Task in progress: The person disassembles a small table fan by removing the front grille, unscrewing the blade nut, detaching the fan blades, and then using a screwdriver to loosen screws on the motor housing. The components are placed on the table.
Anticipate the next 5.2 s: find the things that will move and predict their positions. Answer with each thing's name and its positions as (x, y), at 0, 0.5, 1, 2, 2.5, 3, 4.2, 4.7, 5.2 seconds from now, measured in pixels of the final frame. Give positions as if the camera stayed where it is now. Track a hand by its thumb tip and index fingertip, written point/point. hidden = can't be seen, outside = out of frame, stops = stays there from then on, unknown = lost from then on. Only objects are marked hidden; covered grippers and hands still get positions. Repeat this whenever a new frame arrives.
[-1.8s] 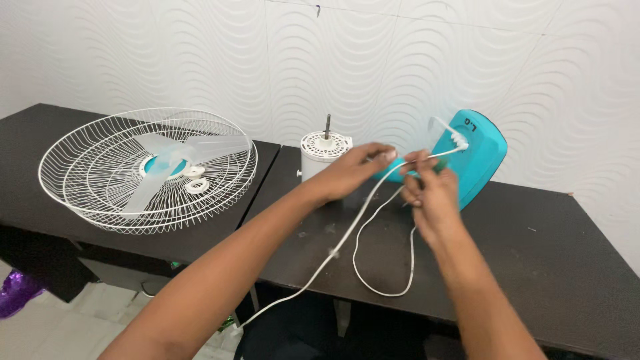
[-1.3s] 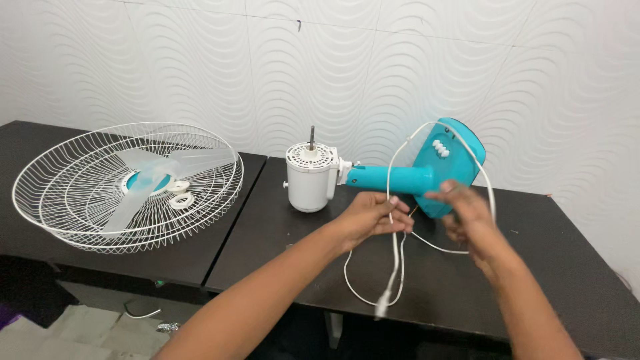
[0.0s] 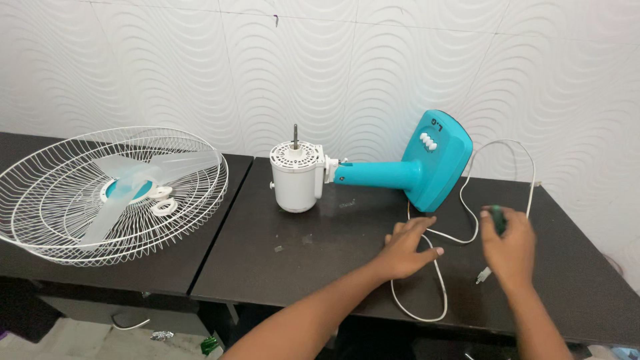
teal fan body with white motor: (380, 175) (384, 170) (380, 181) (406, 189) (400, 186) stops
green-handled screwdriver: (497, 219) (392, 213) (430, 208) (342, 219) (348, 208) (337, 206) (337, 204) (332, 203) (332, 204)
left hand: (439, 251)/(430, 218) (316, 175)/(267, 141) (314, 199)/(277, 161) (325, 214)/(299, 166) stops
right hand: (485, 216)/(490, 216) (384, 209)/(375, 213) (418, 201)/(417, 209) (333, 220)/(336, 210) (335, 209)/(338, 202) (331, 213)/(333, 204) (327, 207)/(335, 206) (325, 204)/(328, 199) (336, 208)/(329, 202)

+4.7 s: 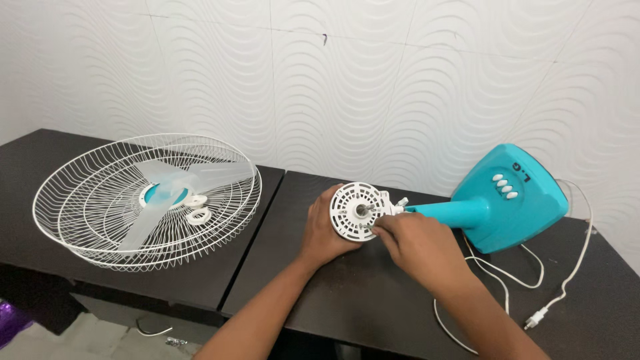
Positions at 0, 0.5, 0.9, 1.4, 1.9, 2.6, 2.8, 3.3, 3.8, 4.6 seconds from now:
green-handled screwdriver: (382, 230) (382, 230) (377, 226) (380, 227) (382, 229) (374, 236) (368, 236) (386, 231) (386, 232) (370, 223)
right hand: (376, 230)/(378, 225) (387, 235)/(379, 228) (387, 240)/(376, 227) (373, 233)/(374, 226) (377, 230)/(379, 227) (373, 243)/(373, 236) (369, 243)/(371, 237) (383, 237)/(385, 229) (381, 235)/(385, 231) (384, 232)/(376, 228)

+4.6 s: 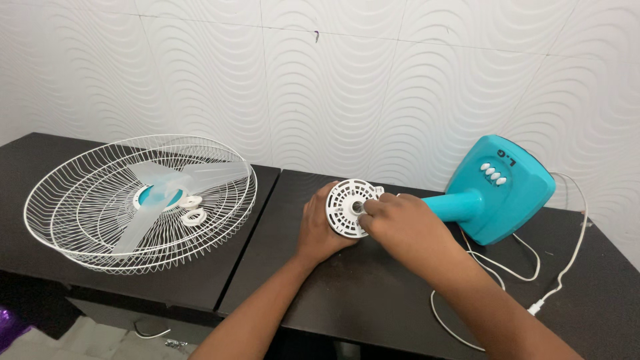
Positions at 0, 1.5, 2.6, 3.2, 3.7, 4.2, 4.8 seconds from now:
right hand: (379, 229)/(371, 225) (384, 231)/(373, 225) (383, 235)/(371, 222) (383, 233)/(372, 223) (377, 231)/(374, 227) (364, 231)/(373, 227) (368, 232)/(371, 227)

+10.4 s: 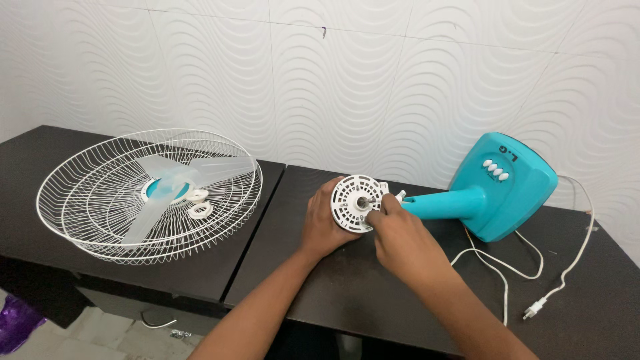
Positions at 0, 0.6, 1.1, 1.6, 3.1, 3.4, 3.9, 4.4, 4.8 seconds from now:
green-handled screwdriver: hidden (386, 236) (392, 244) (388, 244) (387, 224) (388, 223) (384, 221) (385, 220) (376, 220)
right hand: (380, 235)/(370, 221) (392, 243)/(384, 232) (392, 255)/(393, 240) (390, 253)/(391, 239) (392, 229)/(389, 220) (391, 230)/(390, 221) (387, 227)/(387, 218) (383, 223)/(384, 217) (383, 233)/(378, 215)

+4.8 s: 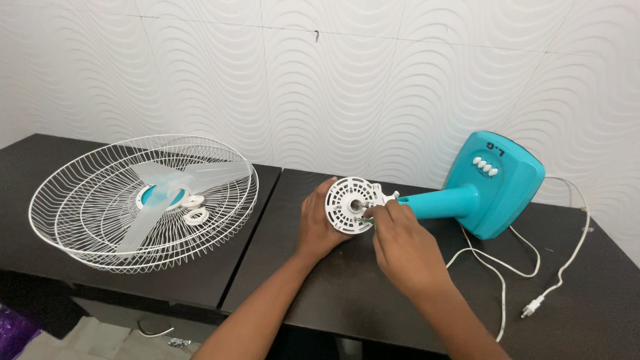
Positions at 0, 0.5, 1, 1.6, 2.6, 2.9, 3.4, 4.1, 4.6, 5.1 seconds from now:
right hand: (377, 233)/(372, 216) (378, 231)/(374, 217) (373, 231)/(369, 217) (373, 231)/(370, 219) (376, 234)/(375, 226) (372, 235)/(375, 227) (373, 231)/(374, 221) (366, 224)/(380, 225) (365, 226)/(368, 216) (376, 232)/(367, 222)

